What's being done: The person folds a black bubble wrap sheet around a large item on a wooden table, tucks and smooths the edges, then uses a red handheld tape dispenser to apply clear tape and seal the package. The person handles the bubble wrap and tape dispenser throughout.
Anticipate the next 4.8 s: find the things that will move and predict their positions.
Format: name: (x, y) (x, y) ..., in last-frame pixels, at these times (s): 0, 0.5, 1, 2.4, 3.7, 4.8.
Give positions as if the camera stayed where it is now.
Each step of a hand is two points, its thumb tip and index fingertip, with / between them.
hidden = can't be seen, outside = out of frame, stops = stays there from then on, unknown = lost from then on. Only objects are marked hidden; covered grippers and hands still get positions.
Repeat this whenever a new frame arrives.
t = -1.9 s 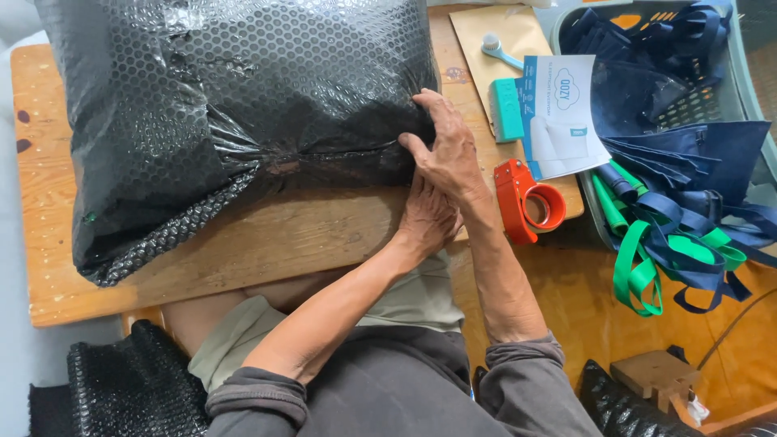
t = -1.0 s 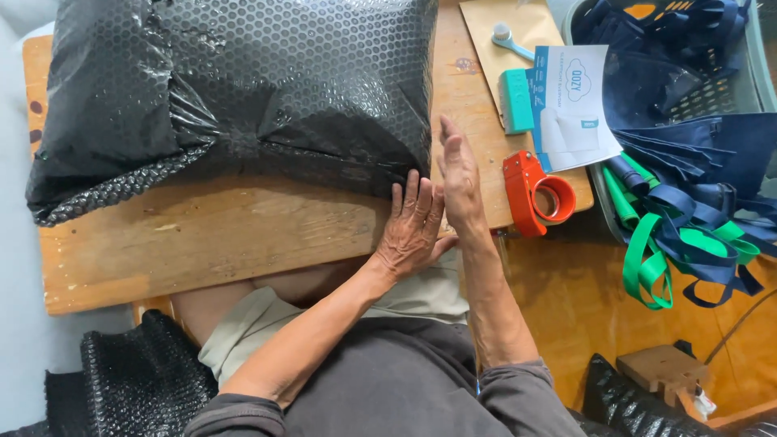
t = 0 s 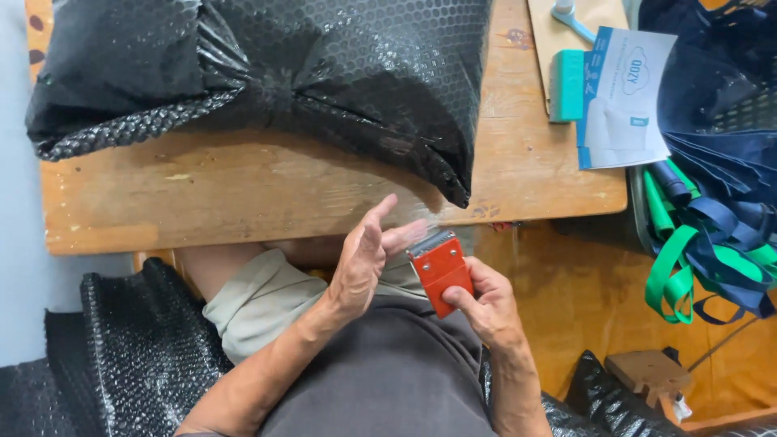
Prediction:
red tape dispenser: (442, 274) (388, 267) (386, 276) (387, 277) (386, 275) (382, 271)
left hand: (369, 223)/(394, 196) (362, 223)/(353, 201) (358, 228)/(350, 208) (355, 226)/(348, 207) (352, 220)/(344, 199) (354, 219)/(341, 190)
right hand: (441, 289)/(442, 273) (372, 302)/(397, 271) (386, 303)/(399, 276) (389, 306)/(396, 279) (380, 309)/(394, 281) (380, 302)/(393, 280)

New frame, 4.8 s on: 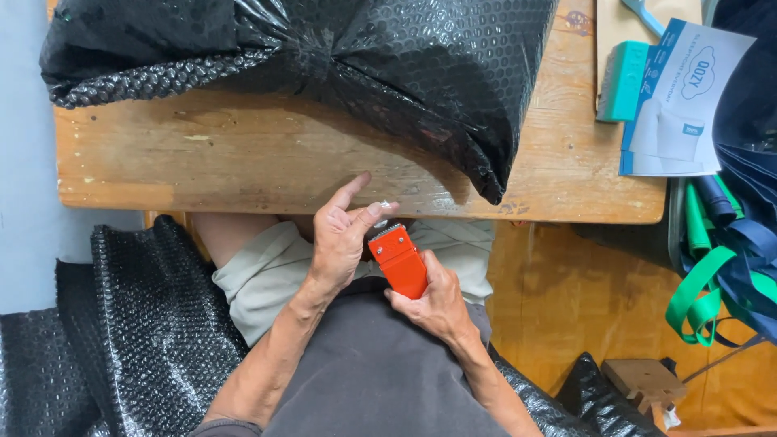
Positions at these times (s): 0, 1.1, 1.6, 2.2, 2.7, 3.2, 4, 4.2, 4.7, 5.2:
red tape dispenser: (399, 261) (398, 257) (399, 258) (399, 257) (397, 264) (401, 260) (383, 237) (411, 250) (598, 172) (589, 180)
small piece of clear tape: (380, 222) (380, 220) (380, 219) (382, 221) (376, 220) (374, 218) (397, 217) (404, 217) (424, 216) (428, 222)
left hand: (380, 207)/(368, 173) (381, 205)/(367, 171) (350, 190)/(361, 166) (387, 213)/(365, 172) (379, 204)/(358, 162) (377, 202)/(355, 161) (447, 324)/(472, 315) (416, 283)/(377, 184) (323, 203)/(394, 165) (371, 205)/(405, 175)
right hand: (395, 293)/(410, 272) (394, 291)/(409, 270) (394, 289)/(410, 269) (391, 290)/(407, 273) (390, 293)/(403, 269) (393, 291)/(407, 270) (372, 271)/(400, 262) (401, 282)/(417, 255) (552, 195)/(602, 188) (449, 217)/(446, 206)

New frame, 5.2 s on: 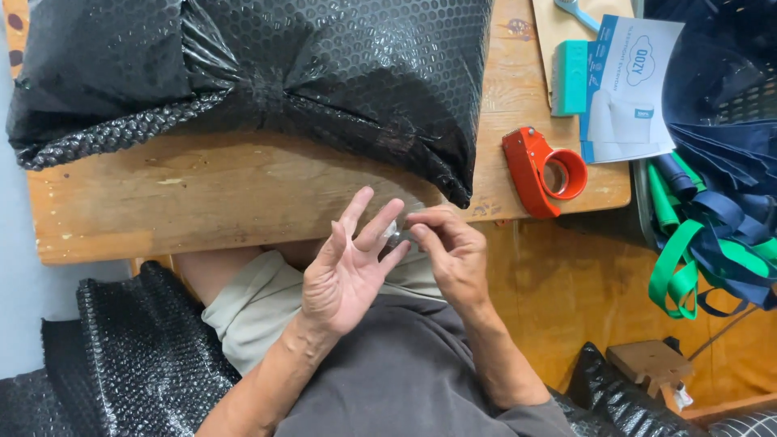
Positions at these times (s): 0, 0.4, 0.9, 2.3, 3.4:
small piece of clear tape: (395, 233) (378, 228) (376, 225) hidden hidden
left hand: (334, 224)/(367, 190) (364, 232)/(364, 195) (368, 235)/(348, 188) (354, 229)/(348, 192) (357, 228)/(368, 192)
right hand: (415, 225)/(411, 215) (387, 233)/(385, 225) (384, 227)/(390, 221) (489, 247)/(481, 249) (464, 267)/(456, 270)

